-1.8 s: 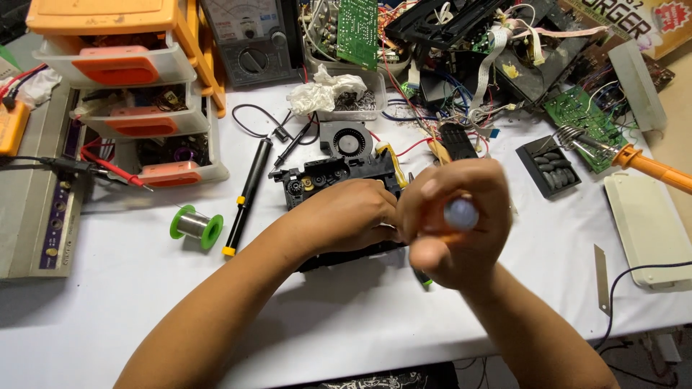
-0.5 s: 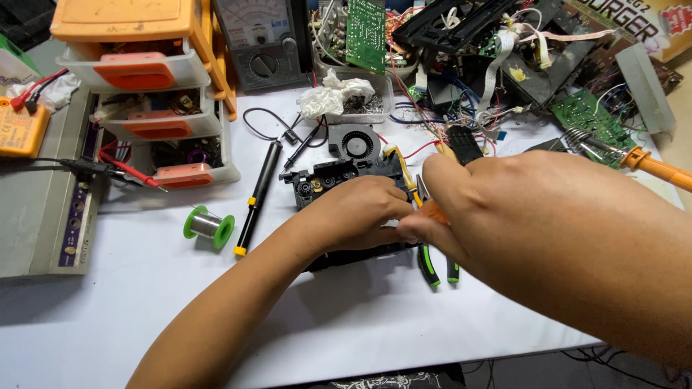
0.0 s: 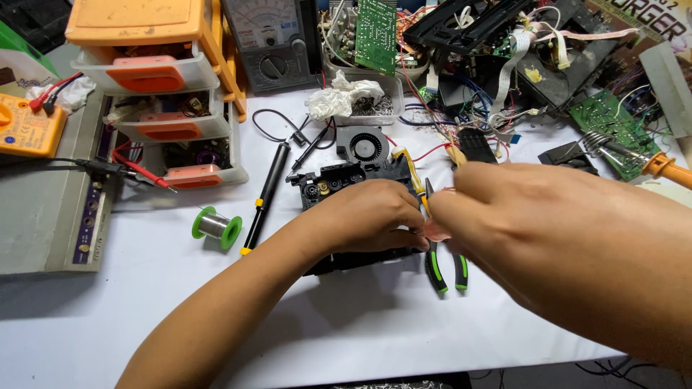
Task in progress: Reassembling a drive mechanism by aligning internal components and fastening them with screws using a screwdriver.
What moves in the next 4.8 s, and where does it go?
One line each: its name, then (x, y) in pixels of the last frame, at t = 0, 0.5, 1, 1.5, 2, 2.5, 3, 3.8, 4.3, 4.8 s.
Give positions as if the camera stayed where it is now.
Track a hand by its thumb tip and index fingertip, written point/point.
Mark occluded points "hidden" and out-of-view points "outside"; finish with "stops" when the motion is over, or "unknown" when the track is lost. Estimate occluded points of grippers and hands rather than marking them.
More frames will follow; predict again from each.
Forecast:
orange-handled screwdriver: (435, 230) (447, 218) (437, 226) (434, 231) (432, 218) (459, 201) (466, 197) (452, 178) (500, 173) (576, 169)
black plastic drive chassis: (355, 207) (355, 208) (357, 207) (357, 208) (356, 209) (357, 208) (362, 208) (364, 210) (361, 208) (368, 215)
left hand: (424, 248)/(412, 236) (418, 241)/(417, 240) (419, 239)/(422, 237) (421, 241)/(429, 239) (420, 234)/(430, 228) (417, 233)/(409, 230) (428, 235)/(443, 217) (425, 222)/(420, 209) (410, 251)/(398, 236) (404, 215)/(401, 215)
right hand: (513, 238)/(485, 251) (438, 245)/(470, 210) (446, 241)/(466, 230) (433, 246)/(454, 241) (428, 228)/(403, 215) (409, 231)/(407, 172) (404, 216)/(415, 158) (410, 207)/(457, 152) (528, 166)/(471, 121) outside/(658, 87)

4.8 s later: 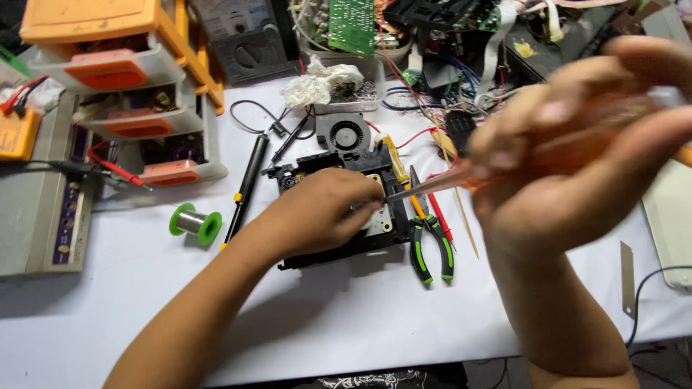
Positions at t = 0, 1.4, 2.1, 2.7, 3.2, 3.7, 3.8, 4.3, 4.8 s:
orange-handled screwdriver: (530, 155) (277, 214) (261, 237) (268, 234) (284, 255) (275, 253) (255, 237) (232, 262) (249, 223)
black plastic drive chassis: (341, 209) (320, 208) (313, 210) (311, 177) (314, 192) (312, 191) (295, 195) (304, 189) (284, 188)
left hand: (378, 207)/(375, 207) (317, 245)/(326, 237) (314, 246)/(312, 242) (304, 250)/(300, 243) (290, 239)/(300, 225) (292, 242)/(293, 219) (292, 249)/(303, 215) (314, 254)/(306, 242) (302, 251)/(302, 238)
right hand: (685, 130)/(618, 57) (273, 235)/(265, 198) (241, 268)/(242, 216) (228, 258)/(249, 239) (227, 279)/(255, 254) (227, 269)/(243, 256) (236, 284)/(232, 223) (221, 298)/(199, 231) (259, 264)/(220, 237)

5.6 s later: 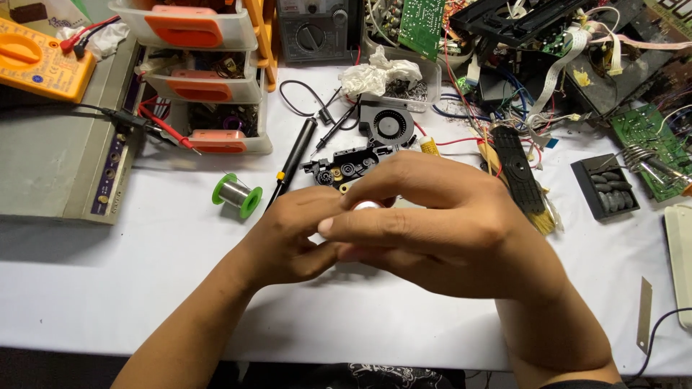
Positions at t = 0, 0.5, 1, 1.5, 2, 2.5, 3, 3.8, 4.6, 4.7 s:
orange-handled screwdriver: (364, 207) (351, 246) (366, 198) (377, 215) (356, 222) (366, 210) (365, 222) (350, 228) (356, 189) (357, 191)
black plastic drive chassis: (351, 173) (354, 171) (346, 167) (351, 165) (347, 164) (369, 245) (346, 163) (333, 172) (334, 165) (322, 165)
left hand: (348, 232)/(352, 226) (361, 241)/(356, 222) (367, 239)/(355, 209) (372, 232)/(360, 212) (371, 237)/(350, 212) (351, 223)/(370, 211) (358, 241)/(368, 219) (361, 240)/(346, 224) (358, 236)/(350, 205) (352, 230)/(367, 223)
right hand: (345, 245)/(326, 231) (335, 255)/(320, 216) (348, 241)/(320, 217) (344, 235)/(341, 184) (344, 238)/(326, 195) (362, 218)/(327, 193) (339, 240)/(331, 197) (330, 244)/(316, 203) (326, 224)/(311, 209) (344, 218)/(309, 198)

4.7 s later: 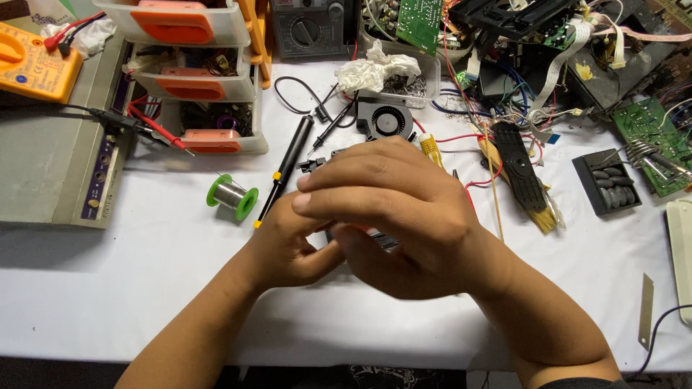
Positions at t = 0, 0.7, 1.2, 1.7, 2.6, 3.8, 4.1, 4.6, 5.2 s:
orange-handled screwdriver: (355, 196) (360, 214) (382, 206) (370, 211) (363, 202) (604, 129) (648, 114) (683, 94) (660, 98)
crumpled white tissue: (374, 70) (374, 70) (374, 70) (374, 70) (374, 70) (374, 70) (374, 70) (417, 59) (408, 53)
black plastic drive chassis: (319, 165) (320, 172) (336, 172) (332, 171) (327, 173) (381, 206) stops
left hand: (350, 232)/(366, 225) (352, 234)/(361, 219) (368, 223)/(362, 212) (373, 226)/(347, 219) (356, 218)/(343, 220) (328, 175)/(326, 196) (370, 105)/(387, 116) (418, 44)/(418, 62) (397, 65)/(404, 69)
right hand: (342, 226)/(304, 205) (332, 221)/(313, 145) (370, 227)/(330, 144) (336, 233)/(324, 154) (346, 222)/(321, 150) outside/(631, 97) outside outside outside

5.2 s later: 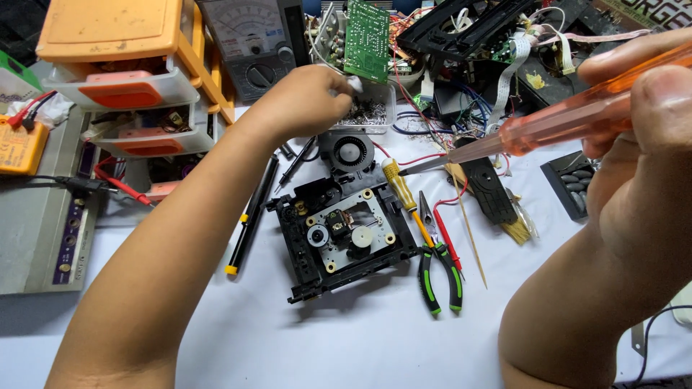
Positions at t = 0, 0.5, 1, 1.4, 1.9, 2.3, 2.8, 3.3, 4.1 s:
orange-handled screwdriver: (557, 122) (552, 119) (577, 116) (578, 101) (520, 147) (483, 258) (471, 261) (484, 318) hidden
crumpled white tissue: (353, 85) (293, 92) (358, 21) (385, 31) (364, 151) stops
black plastic drive chassis: (343, 232) (343, 232) (343, 232) (343, 232) (343, 232) (343, 232) (347, 232) (347, 235) (343, 252)
metal optical pickup assembly: (349, 231) (349, 231) (349, 231) (349, 231) (349, 231) (349, 231) (349, 231) (351, 231) (345, 215)
left hand: (343, 98)/(355, 99) (296, 114)/(287, 124) (341, 12)/(356, 2) (388, 38)/outside (284, 211)/(290, 174) (290, 238)/(293, 209) (324, 252)/(313, 228) (324, 244)/(315, 225) (317, 237)/(310, 215)
right hand: (657, 72)/(615, 71) (643, 75)/(588, 77) outside/(641, 62) (665, 44)/(612, 53) (495, 162)/(552, 134) (481, 286)/(500, 304) (476, 298)/(481, 283) (385, 214)/(387, 208) (383, 202)/(388, 206)

